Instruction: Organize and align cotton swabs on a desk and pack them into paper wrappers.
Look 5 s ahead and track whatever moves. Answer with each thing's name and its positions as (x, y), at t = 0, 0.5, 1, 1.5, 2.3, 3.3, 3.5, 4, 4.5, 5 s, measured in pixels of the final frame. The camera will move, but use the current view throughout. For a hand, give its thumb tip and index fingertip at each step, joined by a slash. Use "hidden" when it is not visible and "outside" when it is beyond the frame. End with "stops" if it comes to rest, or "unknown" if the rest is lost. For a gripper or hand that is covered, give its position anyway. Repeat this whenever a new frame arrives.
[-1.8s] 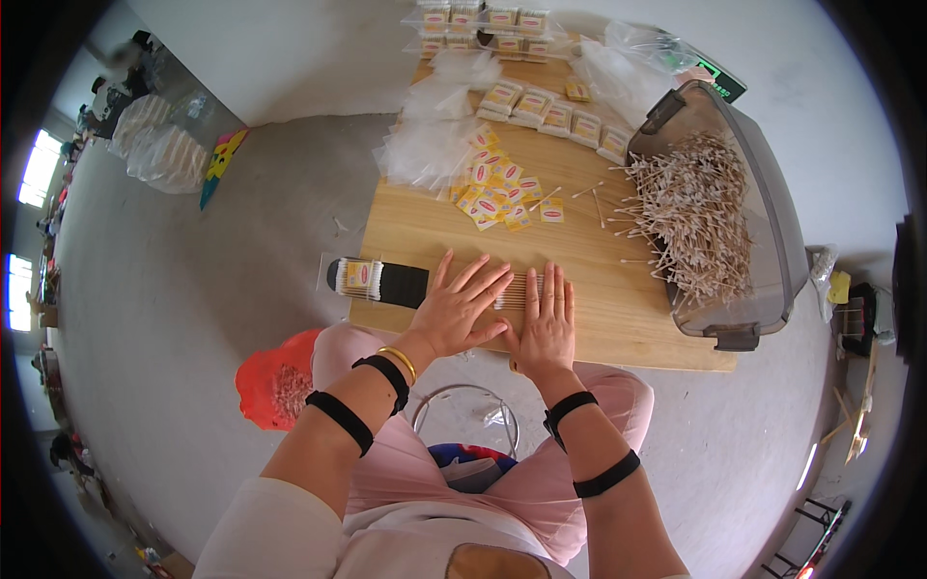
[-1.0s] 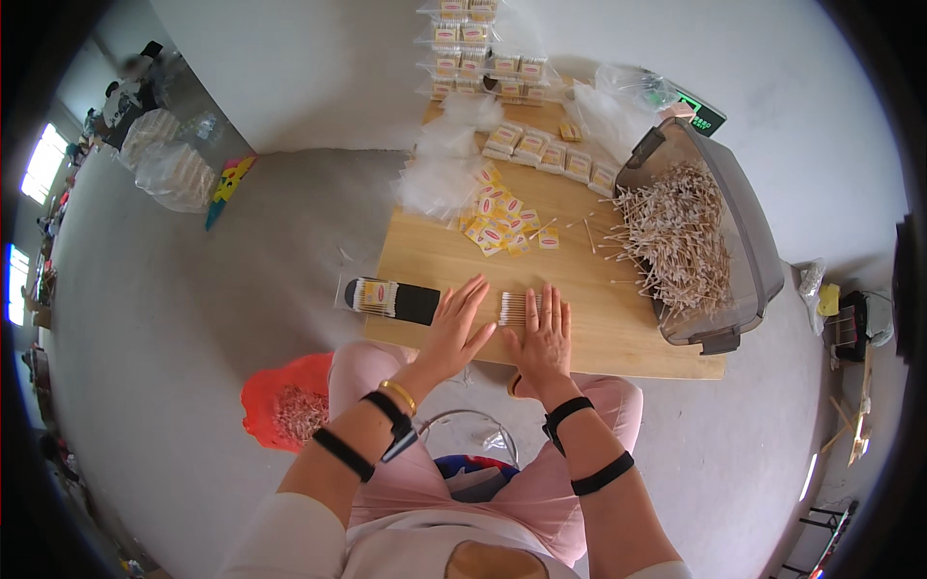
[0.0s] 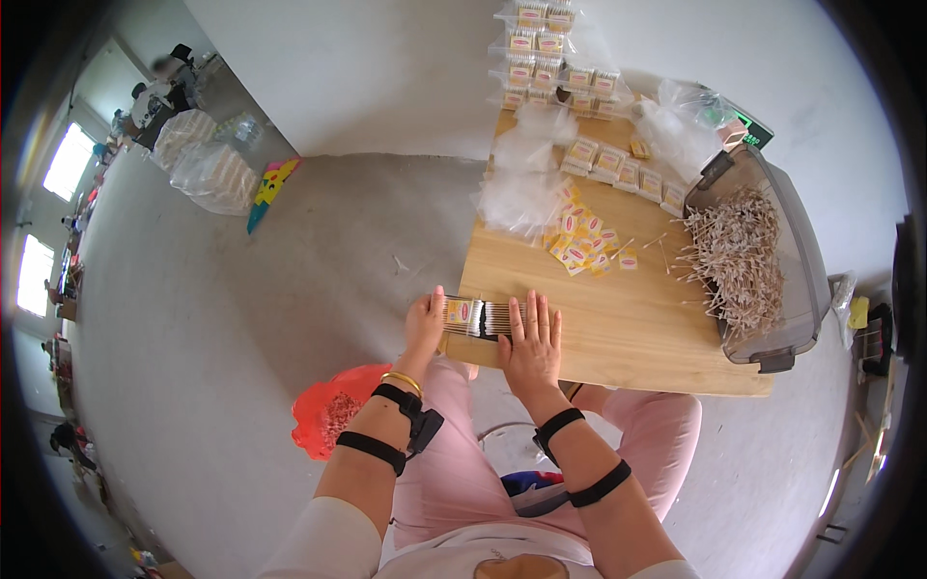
aligned bunch of cotton swabs: (501, 318) (491, 317) (486, 317) (481, 317) hidden hidden hidden hidden hidden hidden
left hand: (443, 285)/(439, 307) (437, 286)/(446, 303) (432, 285)/(429, 309) (434, 288)/(434, 299) (582, 325)/(583, 293) (583, 330)/(585, 301) (583, 330)/(585, 302) (579, 330)/(582, 300) (592, 344)/(605, 307) (591, 343)/(595, 299)
right hand: (504, 336)/(517, 296) (480, 337)/(498, 297) unknown

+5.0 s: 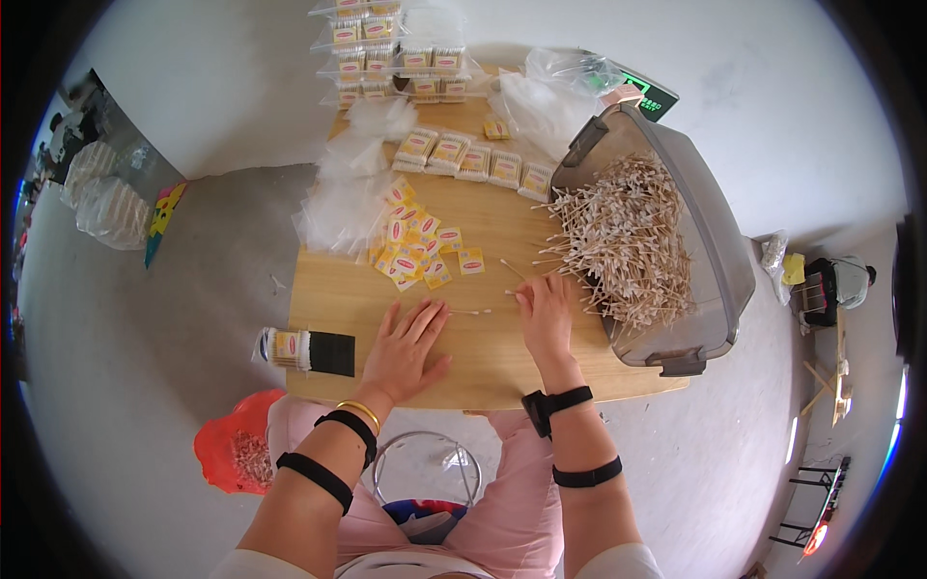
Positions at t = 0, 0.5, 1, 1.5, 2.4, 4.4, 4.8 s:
small bunch of cotton swabs: (469, 311) (463, 307) (456, 313) (464, 319) (452, 319) (460, 321) (460, 321)
left hand: (448, 359)/(445, 310) (446, 357)/(443, 306) (450, 356)/(448, 306) (452, 357)/(456, 314) (447, 349)/(438, 321) (244, 490)/(230, 478) (288, 470)/(275, 443)
right hand: (526, 296)/(530, 289) (471, 304)/(473, 299) (475, 300)/(466, 291) (494, 321)/(494, 313) (476, 312)/(476, 308) (564, 498)/(551, 489) (548, 497)/(540, 486)

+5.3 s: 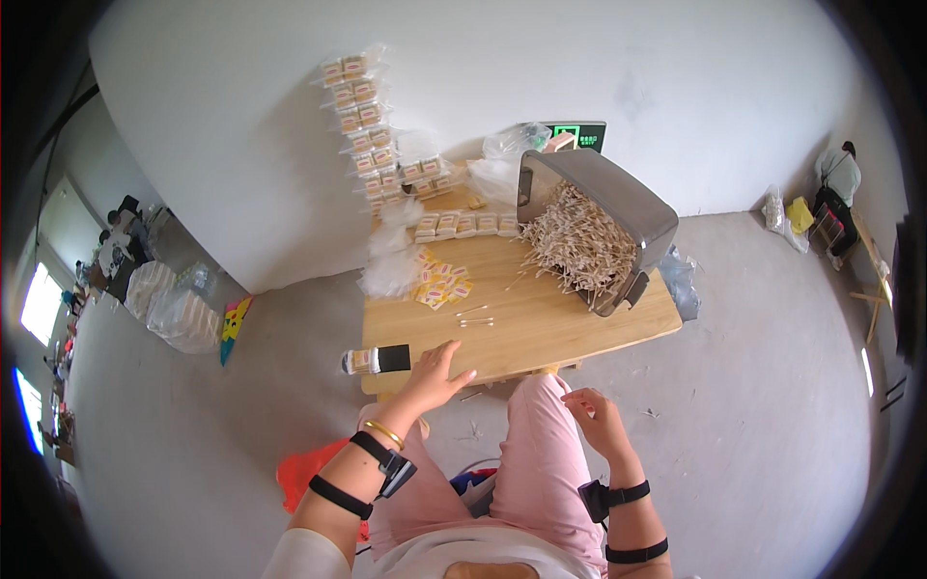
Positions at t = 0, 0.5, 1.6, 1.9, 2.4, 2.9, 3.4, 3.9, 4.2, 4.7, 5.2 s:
left hand: (473, 375)/(457, 342) (480, 339)/(469, 319) (477, 340)/(466, 319) (479, 341)/(472, 318) (480, 341)/(469, 320) (482, 342)/(468, 319) (486, 345)/(477, 320) (489, 344)/(476, 317) stops
right hand: (569, 402)/(566, 400) (556, 339)/(556, 337) (504, 318)/(499, 311) (534, 316)/(532, 305) (544, 314)/(545, 306) (512, 320)/(514, 317) (556, 284)/(553, 278) (497, 308)/(498, 302) (526, 311)/(520, 298) (505, 314)/(501, 310) (493, 316)/(490, 311)

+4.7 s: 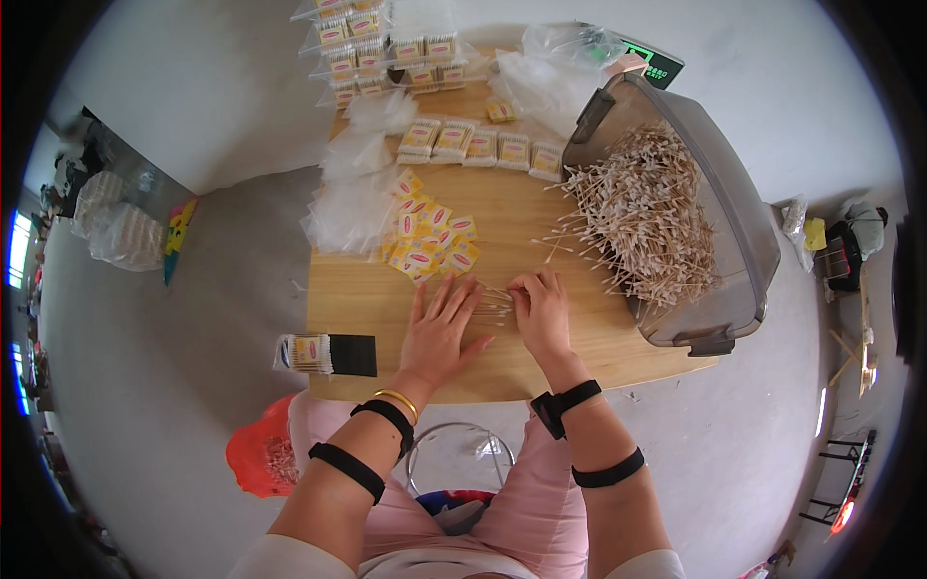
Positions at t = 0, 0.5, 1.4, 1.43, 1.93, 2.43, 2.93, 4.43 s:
right hand: (517, 292)/(514, 288) (501, 293)/(498, 286) (501, 267)/(503, 262) (497, 269)/(499, 265) (515, 288)/(512, 271) (538, 292)/(542, 272) (521, 288)/(533, 267) (528, 292)/(536, 269)

